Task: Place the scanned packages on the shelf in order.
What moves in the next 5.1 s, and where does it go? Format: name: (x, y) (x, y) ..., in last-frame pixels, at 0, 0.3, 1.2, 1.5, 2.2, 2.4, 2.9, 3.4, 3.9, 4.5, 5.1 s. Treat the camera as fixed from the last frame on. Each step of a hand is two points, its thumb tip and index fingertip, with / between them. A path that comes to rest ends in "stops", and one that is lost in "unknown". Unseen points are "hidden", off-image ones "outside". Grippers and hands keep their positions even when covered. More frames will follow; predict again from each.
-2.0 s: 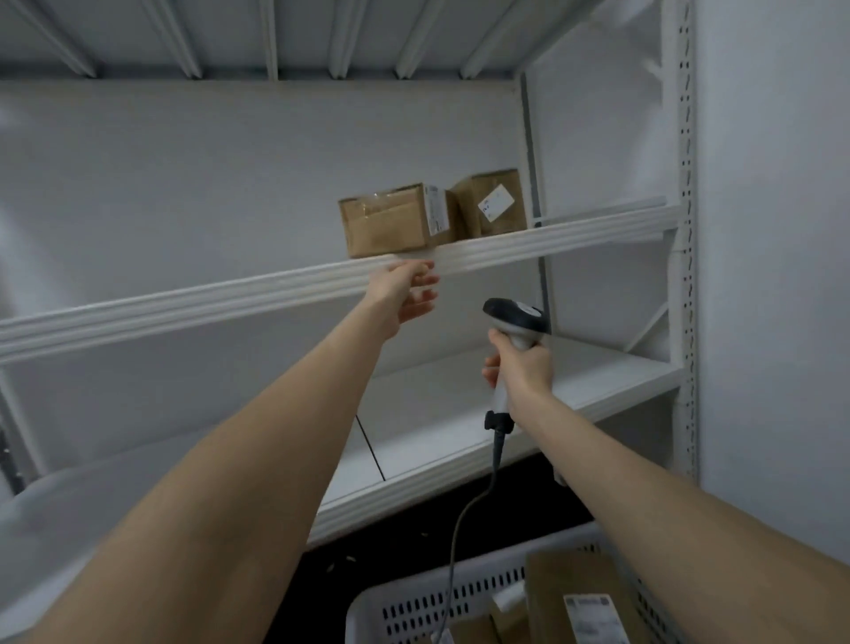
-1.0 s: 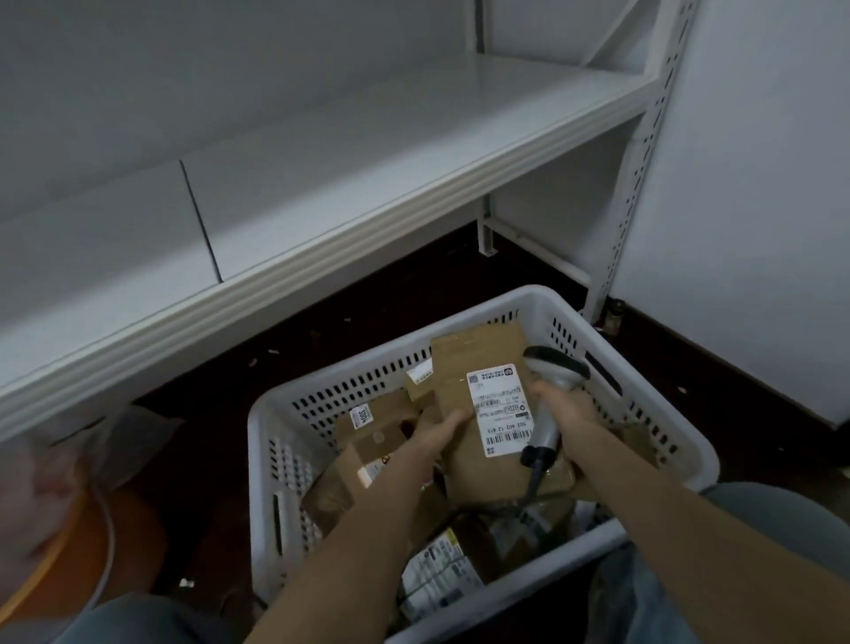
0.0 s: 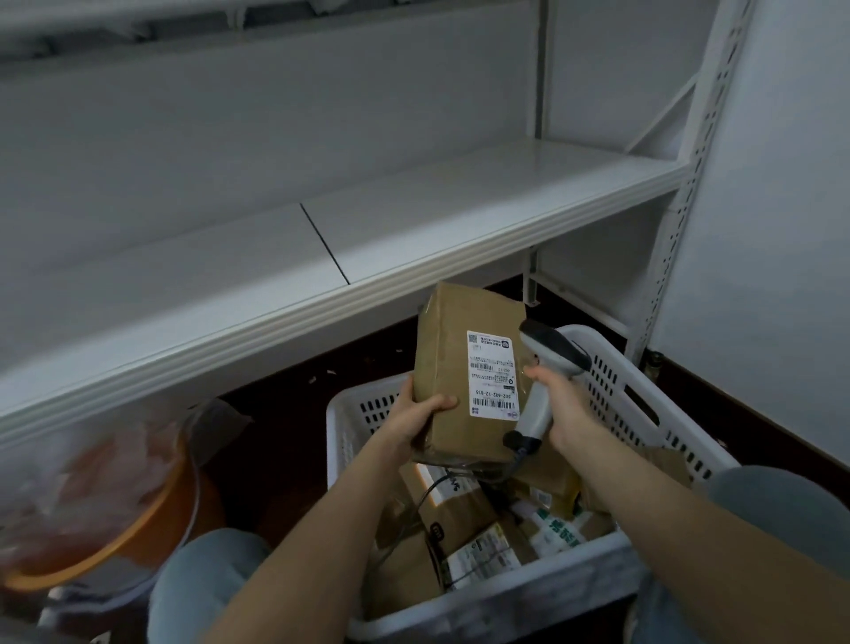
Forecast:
grey and black barcode scanner: (545, 374) (551, 403) (550, 390) (543, 401) (532, 427) (526, 417) (544, 397) (509, 400) (506, 414) (522, 406) (520, 372)
large taped cardboard box labelled 55-3-3304: (473, 376) (461, 393) (453, 406) (449, 395) (464, 411) (462, 403) (484, 381) (472, 367) (475, 369) (475, 372) (466, 354)
left hand: (458, 400)/(431, 380) (440, 395)/(424, 398) (419, 371)/(434, 421) (432, 396)/(411, 405) (465, 357)/(440, 347) (451, 385)/(432, 343) (482, 389)/(450, 359) (476, 382)/(445, 357) (466, 382)/(440, 355) (471, 385)/(441, 358) (496, 381)/(437, 322)
right hand: (519, 371)/(532, 377) (522, 393)/(532, 402) (523, 385)/(532, 387) (517, 395)/(522, 396) (511, 406)/(503, 421) (502, 397)/(494, 411) (526, 382)/(534, 403) (490, 416)/(494, 420) (484, 428)/(492, 434) (490, 422)/(504, 416) (499, 370)/(505, 369)

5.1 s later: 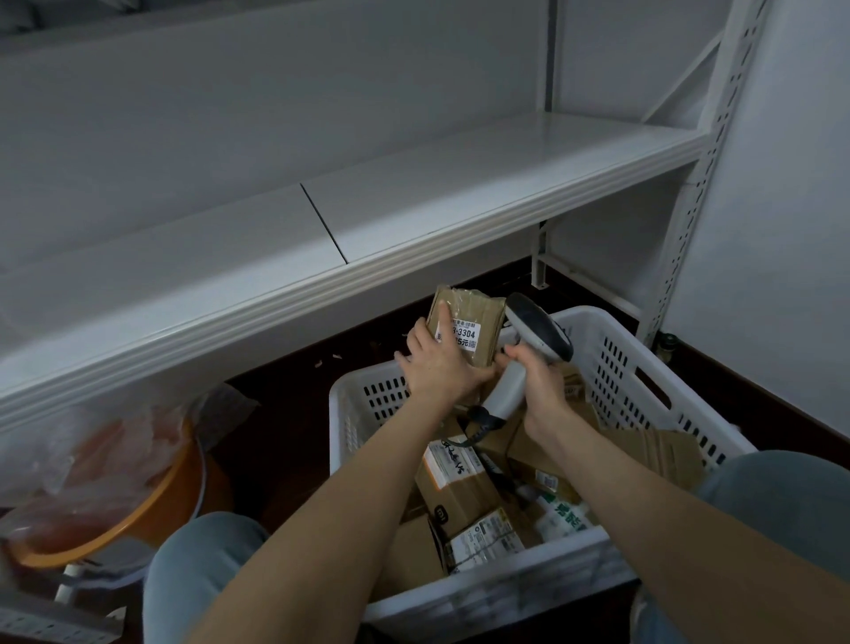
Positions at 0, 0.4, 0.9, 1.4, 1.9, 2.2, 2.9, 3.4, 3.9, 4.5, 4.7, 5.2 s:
grey and black barcode scanner: (525, 353) (568, 340) (704, 189) outside outside outside outside outside (606, 269) (552, 425) (538, 433) (535, 432)
large taped cardboard box labelled 55-3-3304: (467, 335) (486, 320) (592, 117) outside hidden outside outside outside outside hidden hidden hidden
cardboard box with scribbled orange-edged label: (454, 474) (454, 474) (454, 474) (454, 474) (454, 474) (454, 474) (454, 474) (454, 474) (454, 474) (454, 463) (452, 470) (446, 434)
left hand: (500, 362)/(439, 301) (511, 353)/(458, 275) (604, 213)/(564, 30) unknown
right hand: (502, 351)/(509, 350) (543, 332)/(549, 340) (660, 177)/(652, 184) outside outside outside outside outside (581, 250)/(572, 264) (531, 414)/(528, 421) (518, 425)/(516, 432) (514, 422)/(512, 431)

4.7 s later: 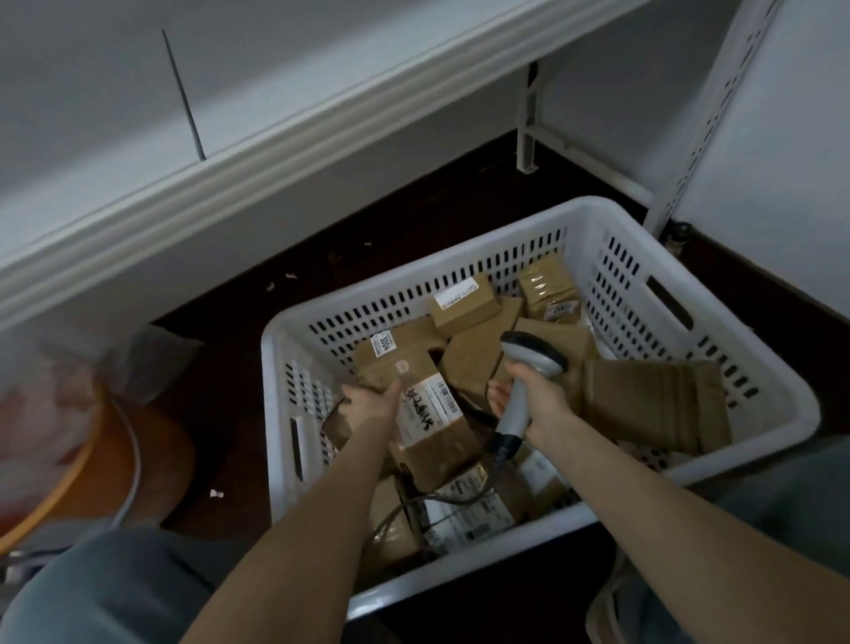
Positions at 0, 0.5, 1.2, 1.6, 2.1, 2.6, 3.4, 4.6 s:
grey and black barcode scanner: (525, 378) (522, 380) (552, 322) (562, 298) (556, 261) (540, 276) (452, 348) (445, 361)
cardboard box with scribbled orange-edged label: (422, 418) (409, 386) (418, 311) (423, 320) (417, 360) (397, 344) (391, 340) (389, 342)
left hand: (402, 378)/(350, 388) (413, 381)/(393, 388) (427, 299)/(416, 289) (396, 253)/(355, 223) (382, 274)/(364, 274) (368, 288)/(342, 293) (360, 302)/(350, 291) (355, 296)/(350, 285)
right hand: (500, 369)/(497, 378) (495, 370)/(492, 379) (507, 311)/(529, 314) (518, 287)/(532, 284) (512, 256)/(534, 251) (494, 280)/(512, 274) (422, 372)/(428, 386) (408, 381)/(418, 392)

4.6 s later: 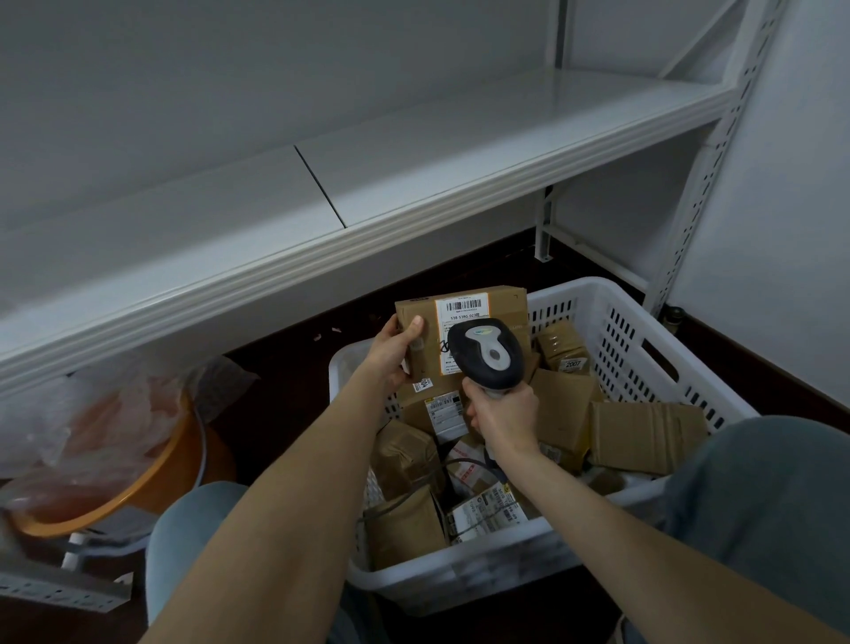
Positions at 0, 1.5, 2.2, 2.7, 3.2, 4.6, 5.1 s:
grey and black barcode scanner: (489, 367) outside outside outside outside (628, 262) (579, 349)
cardboard box with scribbled orange-edged label: (461, 337) outside outside outside outside hidden hidden
left hand: (424, 323)/(419, 316) outside outside outside outside (534, 282)/(530, 269) (500, 358)/(488, 354)
right hand: (462, 378)/(468, 388) outside outside outside outside (599, 245)/(600, 265) (557, 344)/(558, 350)

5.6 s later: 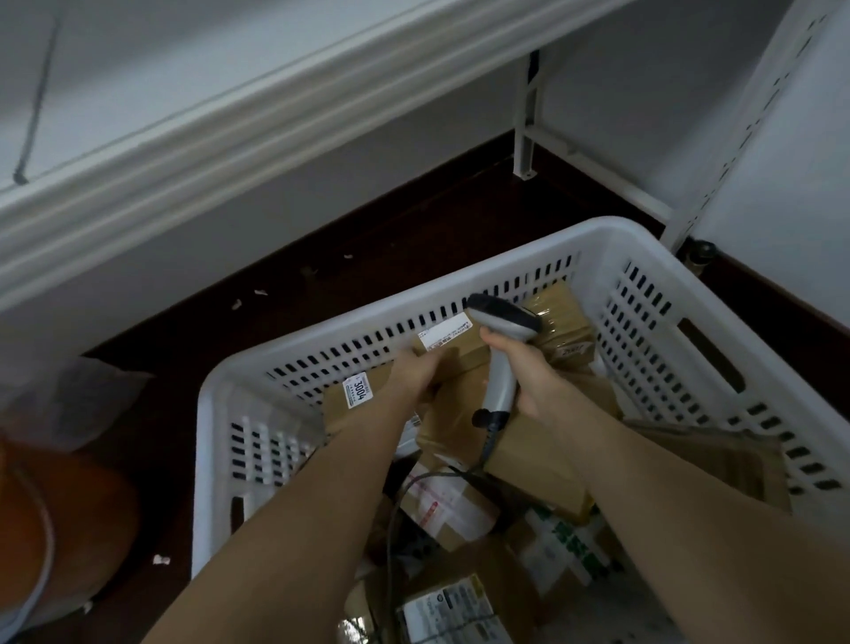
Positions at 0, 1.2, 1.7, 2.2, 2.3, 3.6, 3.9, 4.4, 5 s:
grey and black barcode scanner: (502, 345) (459, 346) (455, 351) (445, 356) (449, 353) (462, 361) (467, 347) (424, 472) (425, 622)
small cardboard box labelled 3004: (449, 343) (360, 352) (368, 347) (351, 333) (354, 331) (379, 354) (356, 341) (314, 349) (325, 389)
left hand: (445, 347)/(422, 351) (358, 364)/(340, 323) (386, 381)/(361, 328) (357, 373)/(380, 341) (355, 371)/(381, 347) (350, 347)/(383, 374) (340, 342)/(366, 359) (288, 320)/(310, 353) (289, 350)/(315, 390)
right hand: (475, 326)/(485, 341) (403, 361)/(420, 350) (401, 373)/(420, 350) (393, 359)/(401, 346) (393, 365)/(405, 344) (403, 340)/(422, 352) (420, 336)/(427, 347) (387, 498)/(393, 528) (366, 642)/outside

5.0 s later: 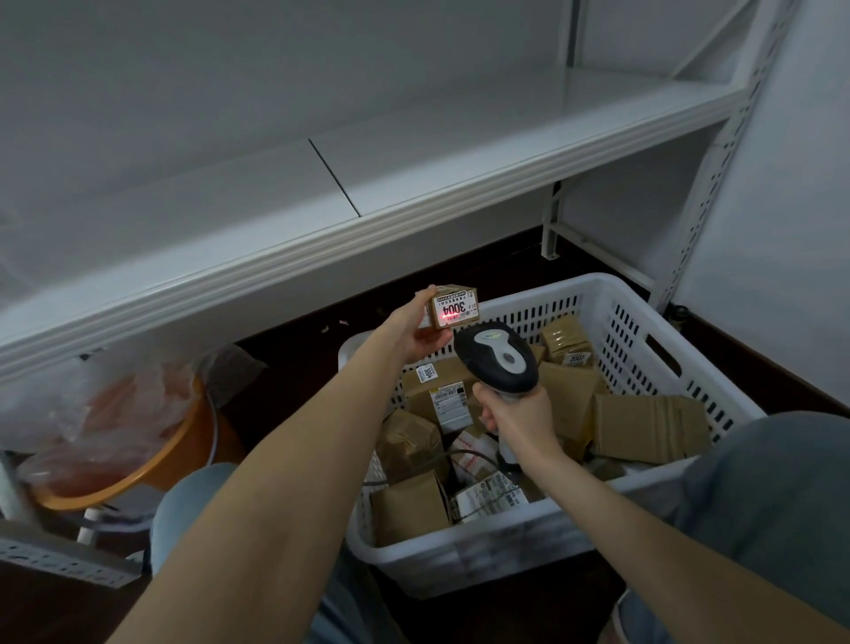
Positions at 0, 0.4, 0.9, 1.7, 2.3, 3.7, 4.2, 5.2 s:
grey and black barcode scanner: (499, 374) (499, 368) (525, 322) outside outside outside (617, 142) (559, 373)
small cardboard box labelled 3004: (454, 307) (457, 296) (467, 262) outside outside outside outside hidden
left hand: (442, 288)/(446, 312) (444, 279)/(447, 303) (463, 258)/(463, 275) outside outside outside (511, 172)/(518, 166) (496, 381)/(487, 389)
right hand: (473, 389)/(479, 396) (475, 383)/(480, 393) (494, 333)/(502, 328) outside outside outside (577, 139)/(575, 152) (537, 370)/(540, 376)

